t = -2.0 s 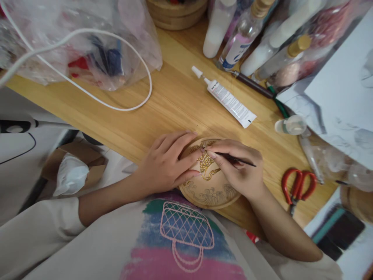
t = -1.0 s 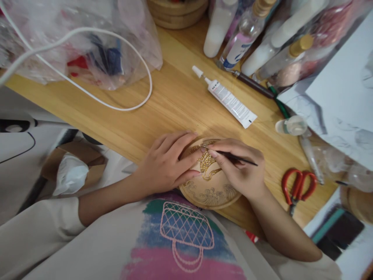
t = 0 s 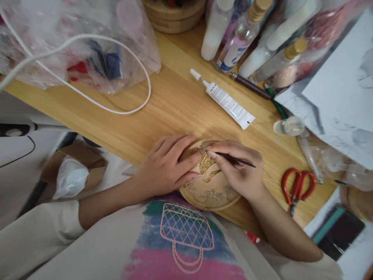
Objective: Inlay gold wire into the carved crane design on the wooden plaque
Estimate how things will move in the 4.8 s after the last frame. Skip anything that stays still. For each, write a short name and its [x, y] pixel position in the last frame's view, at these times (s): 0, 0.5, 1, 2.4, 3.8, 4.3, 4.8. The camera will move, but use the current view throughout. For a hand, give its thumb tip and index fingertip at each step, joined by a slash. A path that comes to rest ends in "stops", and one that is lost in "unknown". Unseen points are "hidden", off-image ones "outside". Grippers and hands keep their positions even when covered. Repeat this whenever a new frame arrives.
black tweezers: [231, 158] [232, 158] [234, 158] [247, 149] [238, 160] [233, 159] [234, 161]
left hand: [199, 176]/[201, 152] [199, 176]/[201, 153] [200, 176]/[201, 153] [194, 174]/[197, 160] stops
right hand: [211, 155]/[205, 152] [211, 155]/[204, 151] [213, 154]/[206, 151] [223, 145]/[223, 143] [214, 158]/[212, 158] [212, 159]/[207, 158] [212, 159]/[206, 159]

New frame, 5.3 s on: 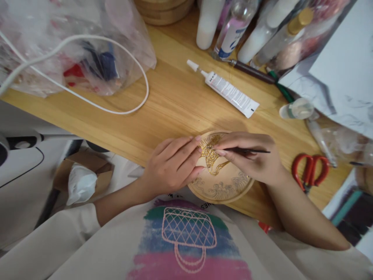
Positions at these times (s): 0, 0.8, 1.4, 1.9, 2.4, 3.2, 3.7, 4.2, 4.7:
left hand: [204, 168]/[201, 151] [202, 167]/[202, 152] [203, 166]/[202, 151] [203, 166]/[203, 151] [202, 166]/[202, 151] [201, 165]/[202, 153] [202, 165]/[201, 151] [196, 156]/[204, 146] [195, 157]/[204, 145]
right hand: [219, 152]/[215, 154] [218, 152]/[214, 152] [218, 152]/[215, 153] [219, 151]/[216, 151] [217, 153]/[212, 153] [216, 149]/[213, 151] [218, 146]/[216, 146] [218, 148]/[216, 150] [215, 151]/[212, 151]

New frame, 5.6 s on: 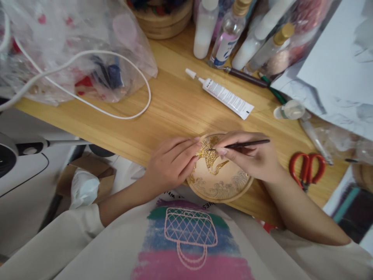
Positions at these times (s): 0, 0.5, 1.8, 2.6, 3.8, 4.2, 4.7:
black tweezers: [241, 145] [258, 130] [270, 136] [260, 146] [249, 155] stops
left hand: [195, 158]/[204, 147] [204, 149]/[206, 147] [205, 155]/[210, 143] [197, 158]/[198, 161] [200, 167]/[204, 166] stops
right hand: [216, 151]/[216, 152] [235, 124]/[234, 126] [239, 149]/[244, 137] [232, 146]/[235, 140] [228, 152]/[224, 150] stops

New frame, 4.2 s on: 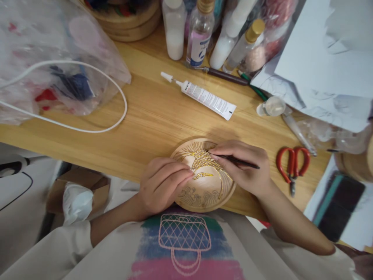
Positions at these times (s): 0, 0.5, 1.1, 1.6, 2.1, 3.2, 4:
black tweezers: [234, 159] [235, 158] [234, 157] [236, 157] [242, 158] [269, 202] [263, 138]
left hand: [189, 174]/[191, 174] [189, 174]/[192, 173] [189, 173]/[192, 174] [189, 173]/[191, 172] [188, 173]/[191, 172] [218, 175]/[206, 176] [164, 146]/[155, 148]
right hand: [214, 158]/[208, 157] [215, 157]/[209, 157] [214, 156]/[209, 155] [214, 158]/[209, 157] [215, 160]/[214, 160] [231, 190]/[230, 196] [241, 131]/[240, 131]

